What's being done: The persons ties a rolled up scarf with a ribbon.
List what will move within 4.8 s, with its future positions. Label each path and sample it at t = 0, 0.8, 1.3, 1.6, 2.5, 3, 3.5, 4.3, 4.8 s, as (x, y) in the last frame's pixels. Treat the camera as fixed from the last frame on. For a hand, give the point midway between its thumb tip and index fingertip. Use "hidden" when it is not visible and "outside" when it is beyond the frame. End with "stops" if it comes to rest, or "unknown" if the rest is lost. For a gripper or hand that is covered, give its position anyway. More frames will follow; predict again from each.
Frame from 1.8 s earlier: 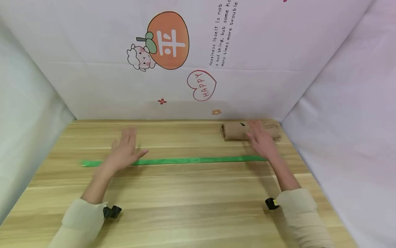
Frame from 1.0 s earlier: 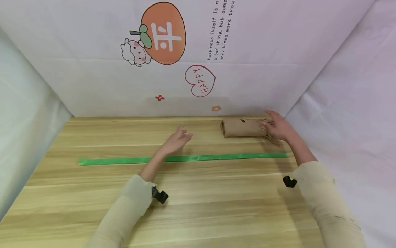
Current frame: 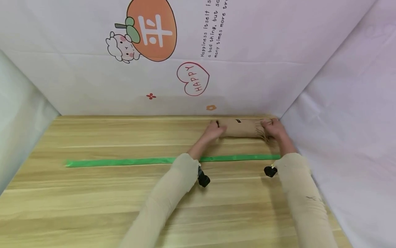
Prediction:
rolled beige fringed scarf: (243, 128) (246, 129) (247, 124) (247, 116) (231, 110) (231, 120) (220, 124) (198, 139) (184, 151)
left hand: (225, 124) (235, 127) (234, 122) (234, 113) (230, 93) (229, 97) (221, 90) (196, 102) (182, 117)
right hand: (272, 118) (273, 120) (275, 118) (274, 115) (254, 119) (236, 120) (224, 136) (205, 151) (188, 159)

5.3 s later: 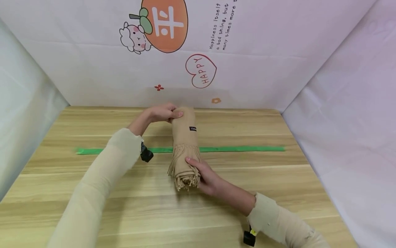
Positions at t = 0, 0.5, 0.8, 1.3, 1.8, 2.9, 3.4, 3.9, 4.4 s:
left hand: (184, 117) (185, 124) (186, 124) (179, 121) (171, 144) (164, 149) (165, 148) (167, 143) (172, 139)
right hand: (189, 156) (190, 162) (190, 164) (208, 162) (208, 145) (213, 151) (212, 148) (208, 143) (203, 140)

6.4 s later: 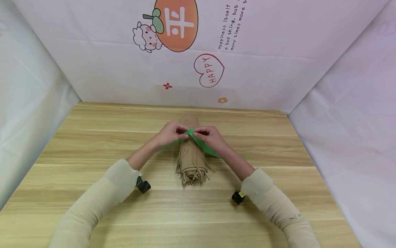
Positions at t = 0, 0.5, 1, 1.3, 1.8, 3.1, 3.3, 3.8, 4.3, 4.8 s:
left hand: (194, 135) (195, 135) (195, 135) (195, 135) (195, 134) (191, 131) (190, 131) (190, 131) (186, 131) (176, 129)
right hand: (196, 134) (195, 135) (197, 133) (199, 132) (199, 134) (201, 131) (201, 131) (197, 130) (200, 130) (215, 127)

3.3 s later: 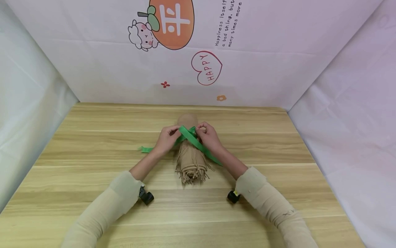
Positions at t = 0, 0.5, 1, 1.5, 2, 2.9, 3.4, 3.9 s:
left hand: (188, 130) (188, 130) (185, 130) (174, 128) (152, 129) (136, 140) (163, 150) (178, 140)
right hand: (199, 129) (195, 129) (199, 129) (214, 125) (228, 124) (240, 136) (218, 142) (209, 134)

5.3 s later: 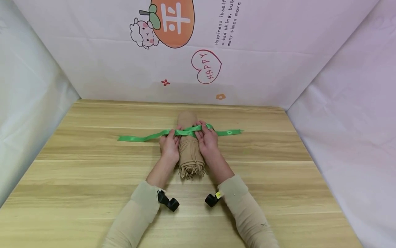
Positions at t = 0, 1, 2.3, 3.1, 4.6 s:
left hand: (177, 128) (178, 125) (191, 124) (193, 127) (190, 127)
right hand: (206, 122) (210, 122) (200, 116) (189, 120) (197, 122)

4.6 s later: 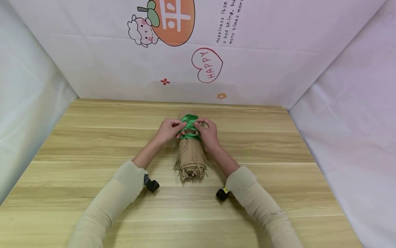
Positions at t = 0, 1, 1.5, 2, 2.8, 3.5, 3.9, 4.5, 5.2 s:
right hand: (198, 122) (198, 125) (192, 132) (195, 131) (194, 126) (198, 118) (207, 116) (212, 117) (213, 118)

